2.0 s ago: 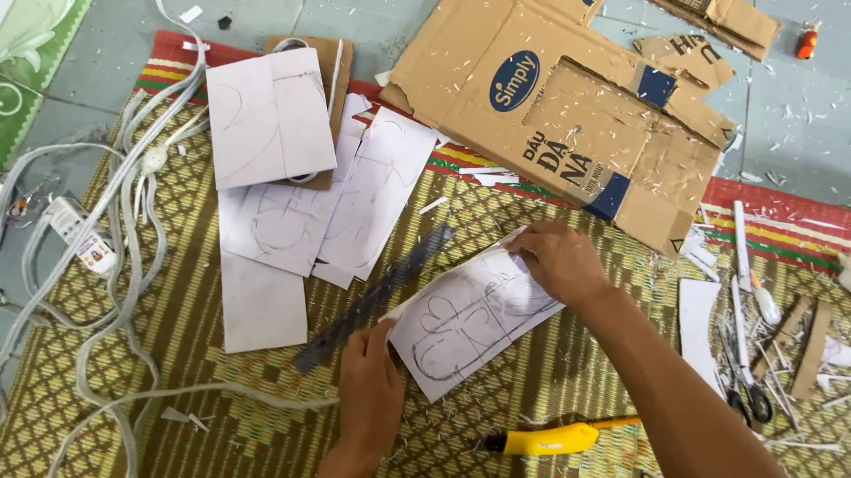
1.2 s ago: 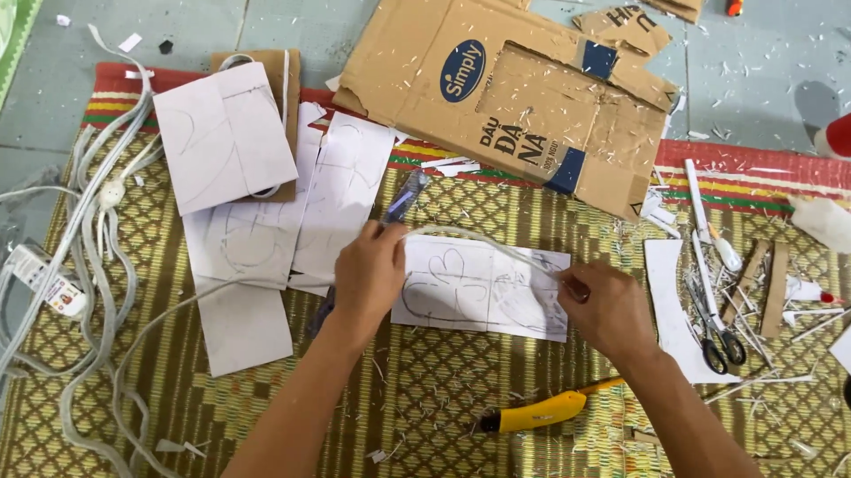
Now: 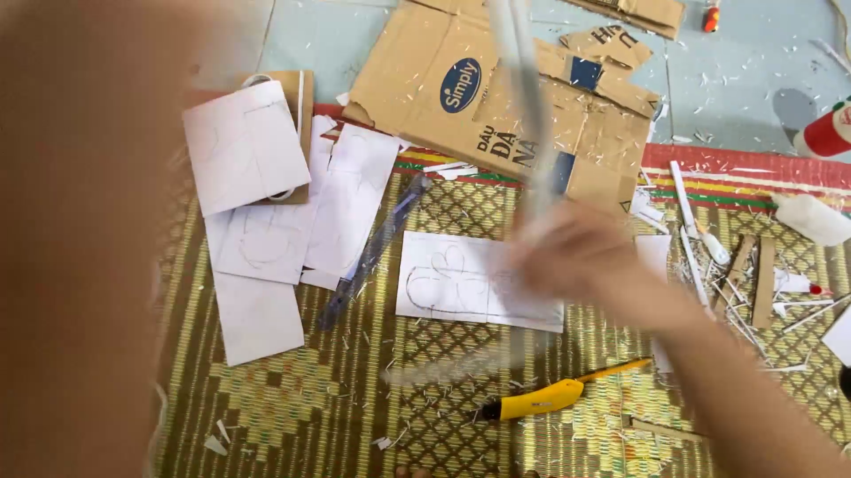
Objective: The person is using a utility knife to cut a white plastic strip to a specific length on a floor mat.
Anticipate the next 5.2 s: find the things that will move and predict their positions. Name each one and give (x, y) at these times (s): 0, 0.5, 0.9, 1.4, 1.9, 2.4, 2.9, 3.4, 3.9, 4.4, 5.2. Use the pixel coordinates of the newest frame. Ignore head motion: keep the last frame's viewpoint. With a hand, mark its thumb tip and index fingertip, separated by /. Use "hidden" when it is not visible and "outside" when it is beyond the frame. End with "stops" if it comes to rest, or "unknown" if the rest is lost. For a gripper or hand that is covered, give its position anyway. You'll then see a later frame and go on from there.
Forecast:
long white plastic strip: (535, 146) (508, 240) (558, 284) (516, 257) (506, 256) (524, 261) (526, 261) (491, 254) (497, 255) (513, 260) (522, 303)
left hand: (367, 1)/(402, 39) (297, 231)/(312, 222) (379, 257)/(383, 243) (429, 256)/(436, 244) (416, 242)/(424, 242) (410, 244)/(422, 247) (425, 246)/(457, 242) (419, 251)/(457, 248) (465, 248)/(472, 254) (494, 265)/(497, 265) (500, 303)/(496, 312)
right hand: (536, 273)/(525, 247) (740, 259)/(713, 266) (746, 335)/(767, 363) (549, 291)/(545, 270) (579, 293)/(569, 274) (580, 285)/(571, 279) (574, 288)/(575, 278) (520, 266)/(512, 263) (521, 268)/(510, 266) (533, 266)/(519, 262) (542, 318)/(534, 315)

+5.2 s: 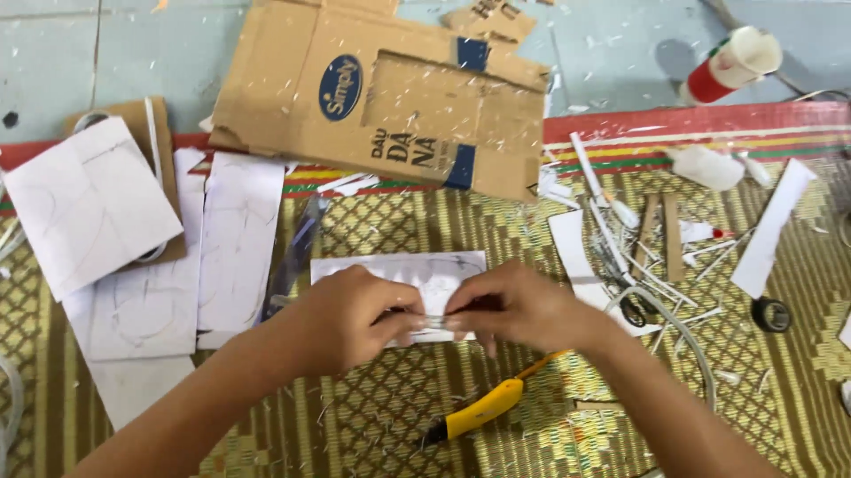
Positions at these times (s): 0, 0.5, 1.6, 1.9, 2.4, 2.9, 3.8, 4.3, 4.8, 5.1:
long white plastic strip: (436, 321) (440, 323) (484, 328) (460, 318) (455, 312) (437, 318) (417, 280) (413, 257) stops
left hand: (411, 330)/(409, 339) (422, 325)/(403, 337) (477, 348)/(419, 399) (405, 307)/(364, 344) (379, 277)/(351, 339) (357, 279)/(332, 335) (367, 283)/(340, 301) (341, 265)/(335, 271) (323, 261)/(335, 267) (318, 260)/(335, 263)
right hand: (460, 332)/(452, 331) (457, 342)/(461, 341) (477, 332)/(510, 330) (493, 298)/(511, 335) (500, 276)/(537, 321) (481, 294)/(526, 330) (460, 280)/(493, 281) (462, 265)/(462, 263) (466, 261)/(461, 259) (465, 256)/(458, 252)

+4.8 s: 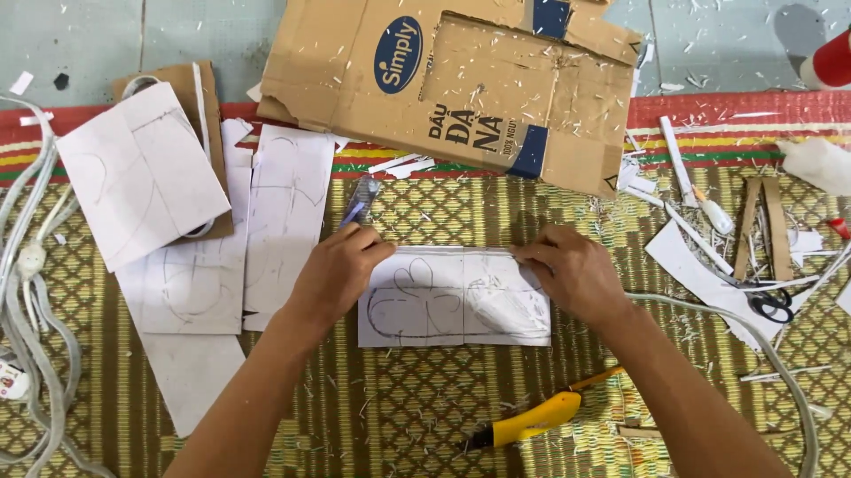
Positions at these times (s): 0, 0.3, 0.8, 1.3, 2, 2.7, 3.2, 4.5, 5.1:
long white plastic strip: (465, 251) (465, 249) (461, 246) (490, 278) (543, 191) (448, 85) (430, 87) (498, 104) (505, 116)
yellow utility knife: (531, 420) (531, 420) (531, 420) (531, 420) (531, 420) (520, 409) (556, 314) (572, 277) (549, 255)
left hand: (375, 250)/(388, 258) (370, 249)/(387, 254) (370, 259)/(387, 252) (408, 294)/(418, 285) (465, 296)/(507, 292) (406, 236)/(434, 185) (407, 269)/(427, 236) (449, 306)/(458, 234) (441, 310)/(456, 237)
right hand: (526, 261)/(519, 259) (524, 256)/(517, 250) (521, 254)/(515, 250) (556, 272)/(533, 269) (579, 107)/(579, 97) (534, 406)/(523, 396) (553, 332)/(535, 287) (553, 275)/(544, 256) (537, 253)/(540, 223)

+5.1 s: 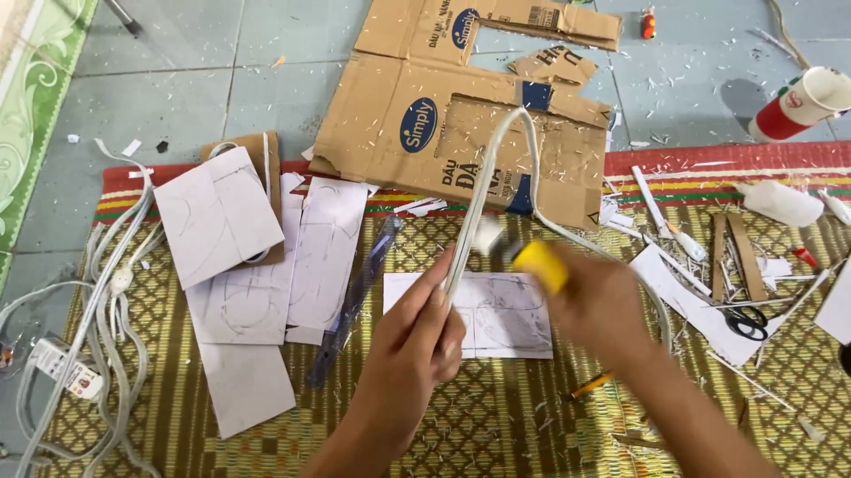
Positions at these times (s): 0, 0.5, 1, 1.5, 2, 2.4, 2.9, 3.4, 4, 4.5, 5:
long white plastic strip: (491, 151) (489, 154) (510, 171) (478, 165) (477, 166) (493, 173) (507, 183) (489, 178) (501, 182) (466, 185) (487, 183)
yellow utility knife: (535, 263) (502, 312) (603, 230) (505, 311) (513, 306) (513, 307) (582, 232) (495, 322) (509, 307) (557, 286) (478, 326)
left hand: (442, 299)/(457, 248) (444, 304)/(454, 250) (440, 334)/(462, 282) (441, 311)/(451, 260) (441, 313)/(453, 264) (449, 318)/(465, 269) (442, 335)/(464, 285) (435, 314)/(451, 261) (436, 318)/(463, 270) (411, 328)/(434, 277) (432, 320)/(445, 266)
right hand: (530, 269)/(532, 245) (488, 314)/(490, 302) (601, 232)/(599, 235) (499, 321)/(509, 299) (503, 311)/(517, 294) (503, 312)/(511, 301) (575, 236)/(580, 228) (486, 326)/(494, 312) (495, 310)/(510, 294) (547, 297)/(544, 279) (472, 335)/(481, 321)

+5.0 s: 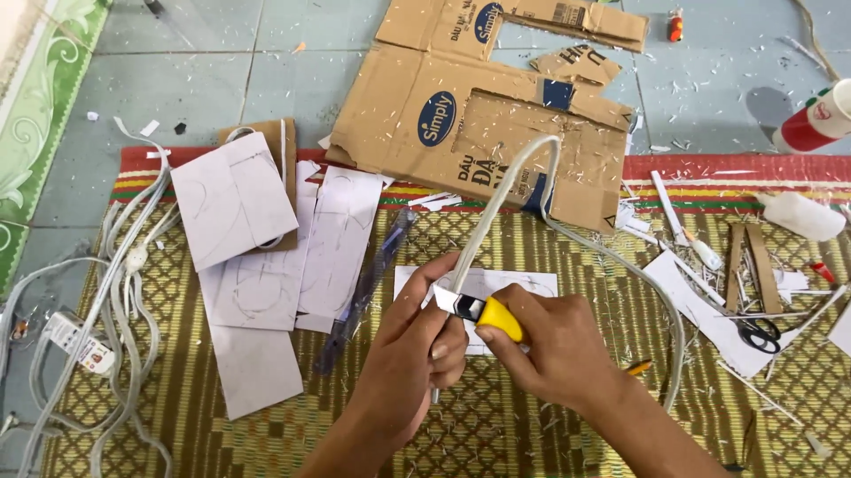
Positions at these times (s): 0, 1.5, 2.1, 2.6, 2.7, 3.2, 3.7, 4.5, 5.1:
long white plastic strip: (512, 173) (512, 170) (501, 187) (512, 172) (512, 172) (489, 180) (512, 175) (516, 189) (520, 188)
yellow utility knife: (495, 317) (491, 309) (687, 214) (494, 308) (497, 308) (548, 298) (503, 315) (546, 296) (507, 316)
left hand: (448, 309)/(464, 255) (442, 295)/(459, 247) (413, 328)/(442, 283) (446, 295)/(463, 247) (449, 300)/(467, 248) (434, 313)/(455, 265) (451, 312)/(465, 256) (447, 318)/(466, 278) (448, 313)/(477, 269)
right hand: (487, 327)/(496, 313) (481, 317)/(493, 306) (678, 215)/(675, 235) (484, 317)/(497, 311) (486, 315)/(499, 305) (533, 310)/(540, 304) (490, 320)/(505, 314) (532, 307)/(537, 298) (491, 320)/(509, 310)

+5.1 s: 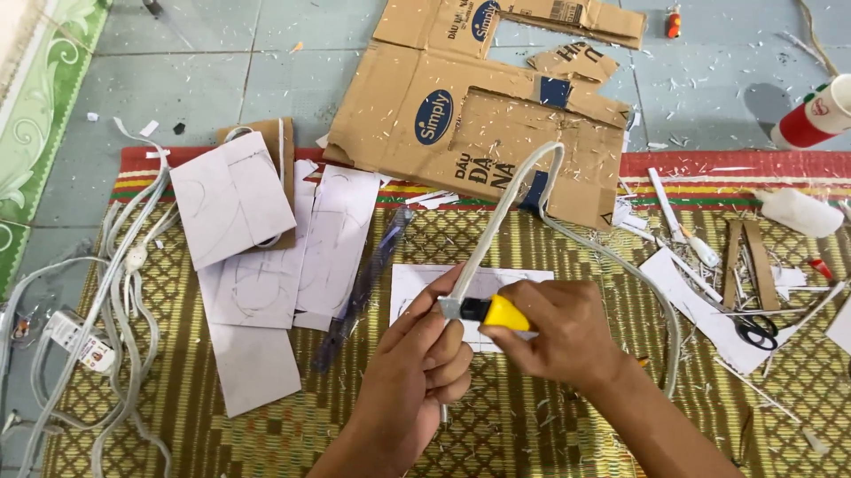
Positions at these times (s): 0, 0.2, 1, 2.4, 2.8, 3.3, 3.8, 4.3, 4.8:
long white plastic strip: (515, 185) (513, 184) (511, 187) (522, 192) (518, 196) (479, 195) (513, 197) (516, 201) (523, 212)
yellow utility knife: (501, 313) (510, 303) (520, 307) (508, 312) (517, 308) (597, 268) (495, 316) (507, 312) (521, 315)
left hand: (442, 310)/(471, 266) (441, 310)/(470, 270) (438, 326)/(468, 289) (449, 324)/(470, 281) (442, 340)/(470, 301) (427, 338)/(464, 305) (442, 306)/(469, 274) (441, 319)/(470, 282) (445, 337)/(474, 302)
right hand: (485, 317)/(503, 308) (496, 309)/(518, 299) (505, 310)/(521, 303) (494, 317)/(511, 309) (504, 315)/(518, 306) (585, 274)/(582, 284) (483, 325)/(491, 316) (493, 316)/(513, 309) (504, 321)/(523, 306)

